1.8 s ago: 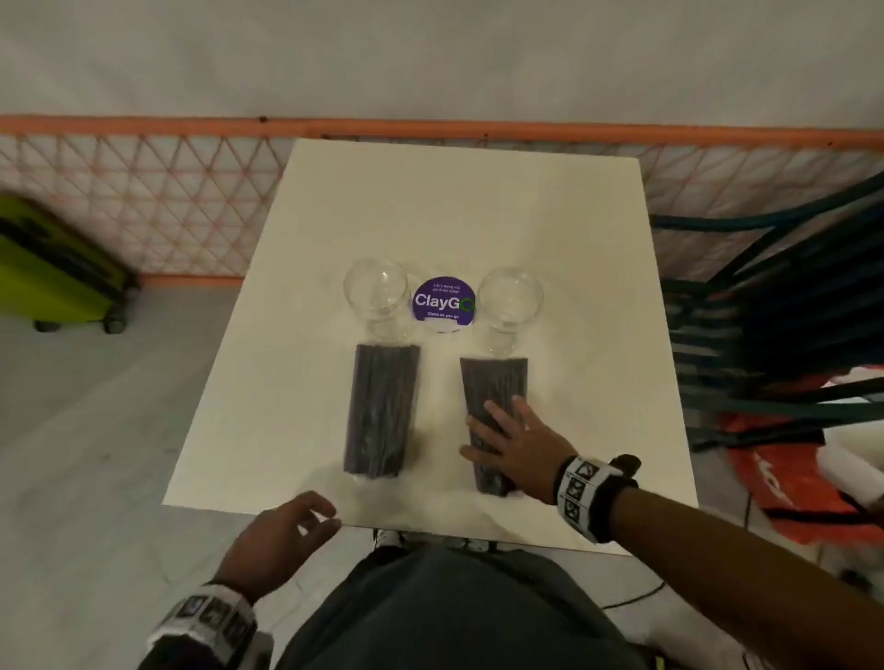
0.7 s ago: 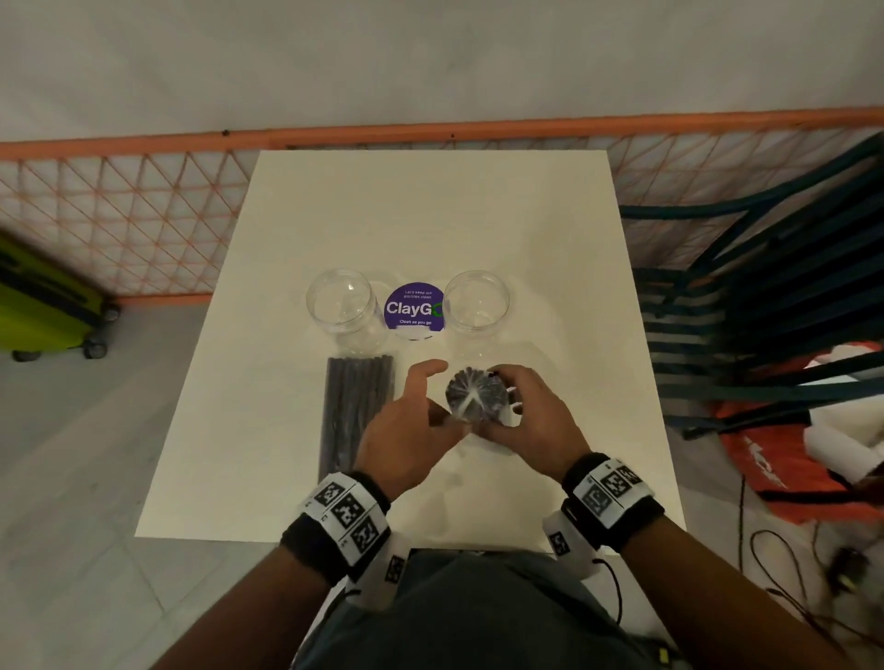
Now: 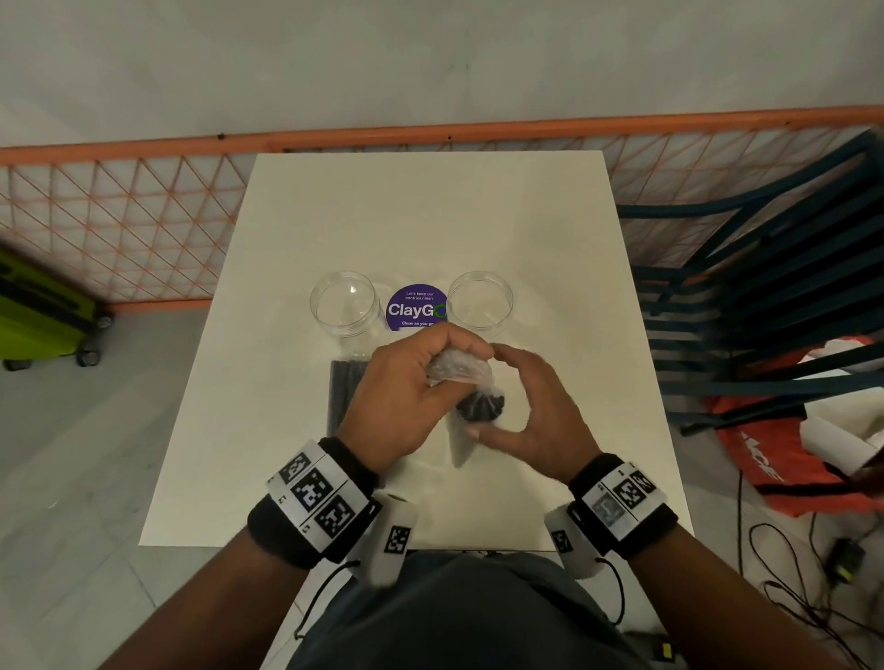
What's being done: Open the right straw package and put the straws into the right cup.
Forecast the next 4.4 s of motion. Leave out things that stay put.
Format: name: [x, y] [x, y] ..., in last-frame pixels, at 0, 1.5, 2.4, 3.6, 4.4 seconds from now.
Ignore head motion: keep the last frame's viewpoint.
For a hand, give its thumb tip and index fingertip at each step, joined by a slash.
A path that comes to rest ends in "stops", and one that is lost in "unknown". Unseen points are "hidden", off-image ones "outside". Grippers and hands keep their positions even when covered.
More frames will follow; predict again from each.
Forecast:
bundle of thin black straws: [475, 412] [473, 398] [471, 393] [482, 404] [498, 404]
clear plastic straw bag: [470, 394] [478, 381] [467, 380] [482, 399] [496, 393]
left hand: [474, 377]/[486, 354] [480, 358]/[427, 255] [456, 392]/[451, 354] [486, 431]/[467, 377] [481, 392]/[493, 363]
right hand: [473, 424]/[493, 349] [467, 411]/[475, 378] [478, 407]/[483, 377] [480, 429]/[486, 389] [476, 432]/[492, 382]

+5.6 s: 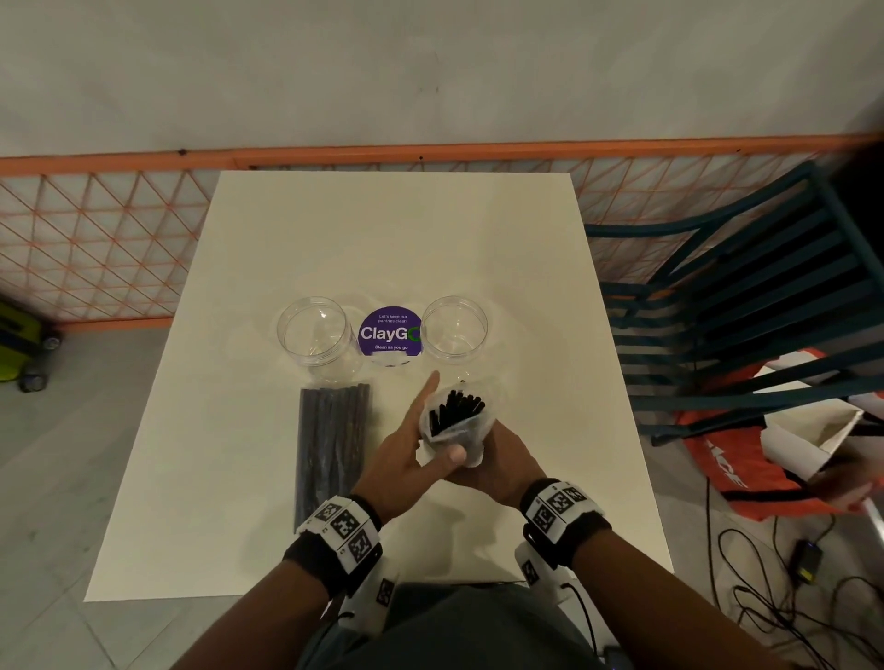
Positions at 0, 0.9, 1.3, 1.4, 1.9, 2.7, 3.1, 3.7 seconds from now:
bundle of thin black straws: [457, 421] [455, 416] [445, 415] [436, 419] [426, 401] [475, 296] [472, 260] [457, 318]
clear plastic straw bag: [457, 434] [455, 432] [445, 428] [436, 423] [426, 401] [472, 295] [482, 241] [499, 286]
left hand: [466, 445]/[440, 380] [457, 448]/[444, 399] [478, 450]/[443, 409] [474, 435]/[446, 411] [417, 358]/[421, 337] [395, 259]/[436, 286] [430, 249]/[451, 286] [445, 314]/[427, 282]
right hand: [438, 469]/[447, 428] [444, 457]/[453, 427] [434, 463]/[440, 446] [421, 468]/[431, 456] [439, 384]/[394, 363] [448, 303]/[457, 277] [437, 295]/[447, 286] [466, 309]/[473, 304]

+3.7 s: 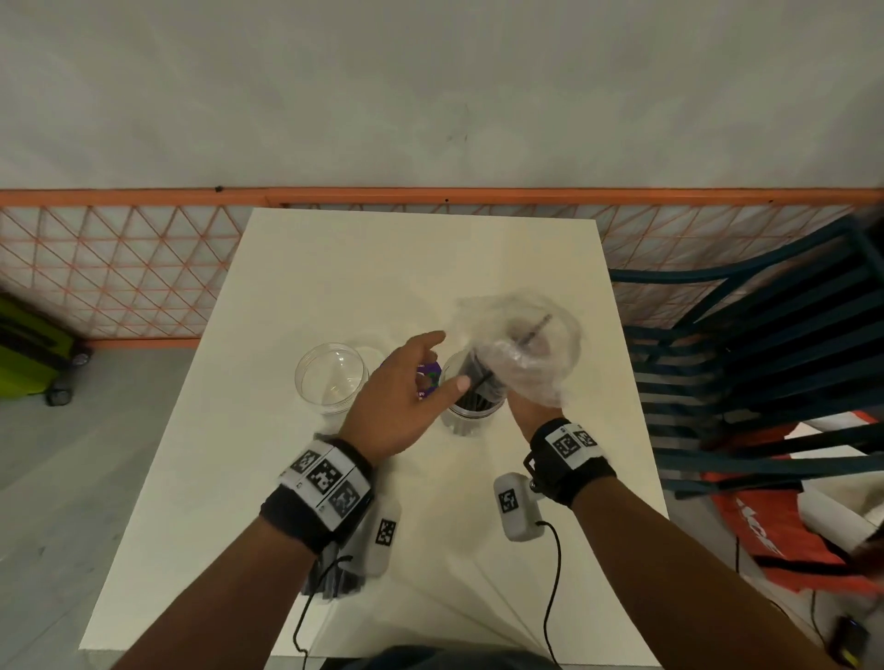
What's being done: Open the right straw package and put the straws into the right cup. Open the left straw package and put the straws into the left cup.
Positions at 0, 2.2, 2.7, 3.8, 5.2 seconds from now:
bundle of thick black straws: [340, 546] [340, 546] [340, 546] [196, 560] outside
clear plastic straw bag: [522, 343] [776, 371] hidden hidden hidden
clear plastic straw bag: [340, 546] [340, 546] [340, 546] [196, 560] outside
left hand: [466, 378]/[449, 341] [449, 458]/[437, 454] [384, 536]/[376, 531] [317, 535]/[304, 501] [282, 487]/[287, 495]
right hand: [486, 365]/[494, 360] [654, 408]/[652, 416] [506, 513]/[543, 541] [336, 545]/[373, 482] [281, 441]/[295, 457]

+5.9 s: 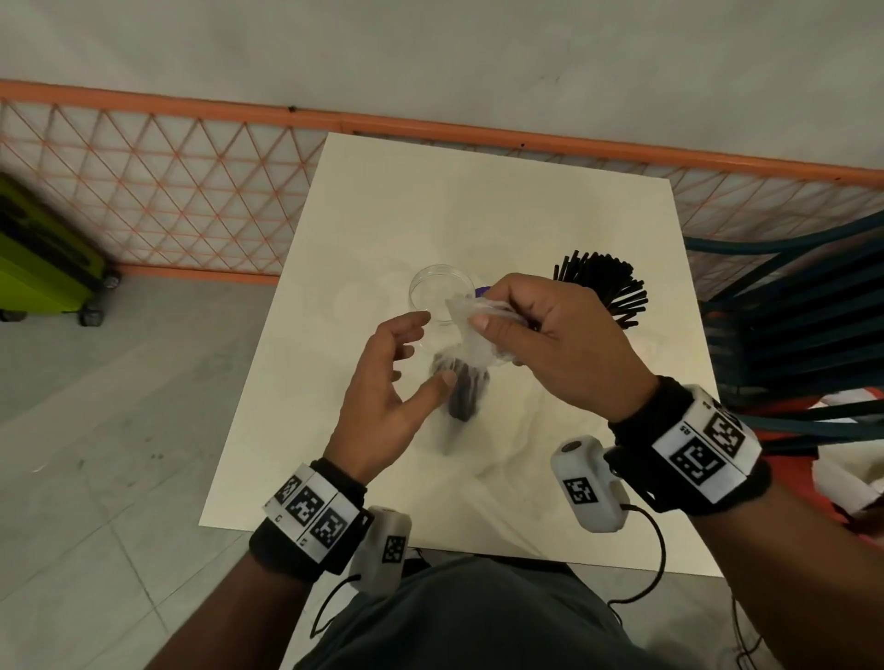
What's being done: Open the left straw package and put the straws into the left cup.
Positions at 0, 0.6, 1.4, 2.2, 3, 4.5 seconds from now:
bundle of thick black straws: [460, 394] [449, 385] [447, 400] [444, 387] [457, 391] [422, 239]
clear plastic straw bag: [464, 370] [452, 372] [451, 388] [445, 387] [448, 411] [419, 242]
left hand: [447, 375]/[427, 320] [491, 434]/[442, 348] [464, 424]/[431, 358] [451, 409]/[439, 372] [454, 425]/[447, 386] [376, 173]/[444, 231]
right hand: [481, 312]/[482, 326] [456, 315]/[464, 331] [441, 426]/[453, 368] [431, 425]/[446, 363] [430, 431]/[431, 400] [408, 275]/[418, 207]

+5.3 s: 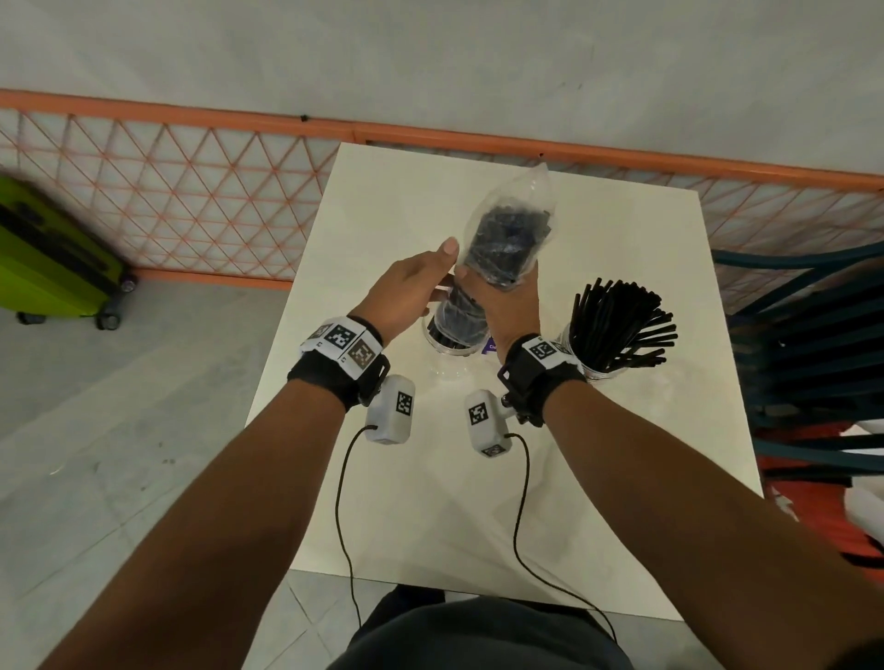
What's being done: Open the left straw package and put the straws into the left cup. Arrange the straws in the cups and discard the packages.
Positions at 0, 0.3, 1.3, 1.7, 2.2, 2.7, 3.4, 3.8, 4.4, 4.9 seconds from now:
bundle of thick black straws: [488, 272] [465, 307] [454, 311] [454, 311] [454, 311] [454, 311] [467, 297] [468, 289] [459, 292] [458, 294]
clear plastic straw bag: [499, 249] [484, 263] [822, 368] hidden hidden hidden hidden hidden hidden hidden
left hand: [454, 238]/[468, 265] [428, 240]/[436, 262] [412, 369]/[411, 361] [405, 397]/[402, 392] [444, 384]/[399, 338] [472, 358]/[415, 295] [484, 329]/[460, 279] [484, 317]/[460, 269] [481, 316]/[464, 283] [480, 321]/[456, 279]
right hand: [450, 267]/[489, 253] [495, 258]/[509, 243] [835, 366]/[842, 342] [674, 410]/[675, 410] [687, 402]/[712, 394] [608, 370]/[610, 356] [449, 311]/[484, 245] [461, 285]/[479, 252] [446, 287]/[459, 259] [440, 294]/[466, 249]

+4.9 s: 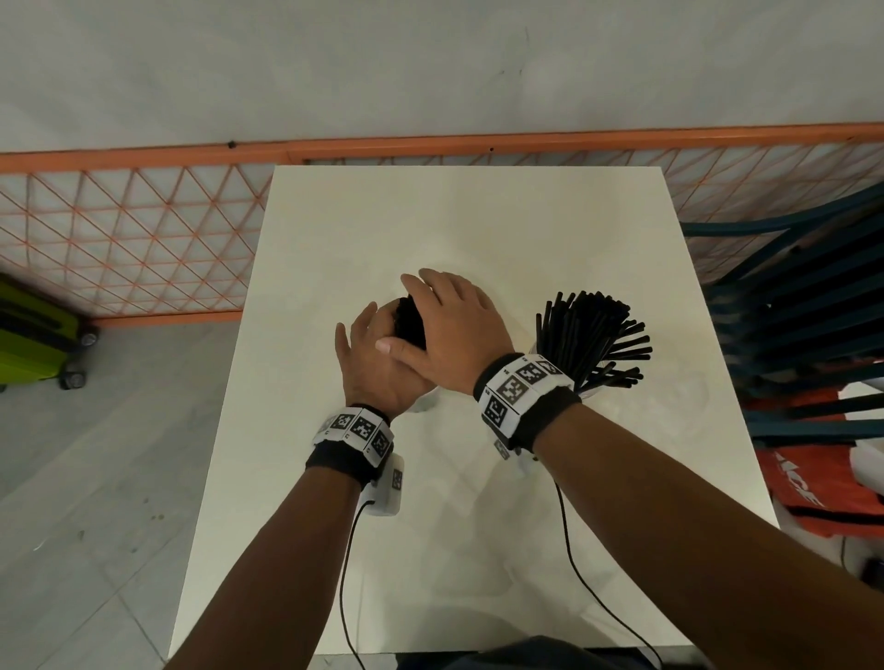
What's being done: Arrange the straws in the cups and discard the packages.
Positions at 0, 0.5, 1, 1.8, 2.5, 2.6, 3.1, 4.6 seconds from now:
bundle of thin black straws: [587, 341] [587, 341] [587, 341] [599, 340] [600, 330] [600, 329] [577, 335] [598, 329]
left hand: [438, 355]/[407, 311] [438, 351]/[403, 300] [457, 413]/[414, 381] [624, 394]/[573, 312] [606, 345]/[588, 322] [608, 343]/[587, 314] [593, 357]/[576, 322] [627, 355]/[583, 303]
right hand: [383, 339]/[409, 280] [382, 340]/[412, 274] [712, 258]/[726, 224] [591, 340]/[640, 288] [586, 322]/[612, 290] [589, 315]/[610, 291] [565, 324]/[587, 270] [605, 306]/[624, 267]

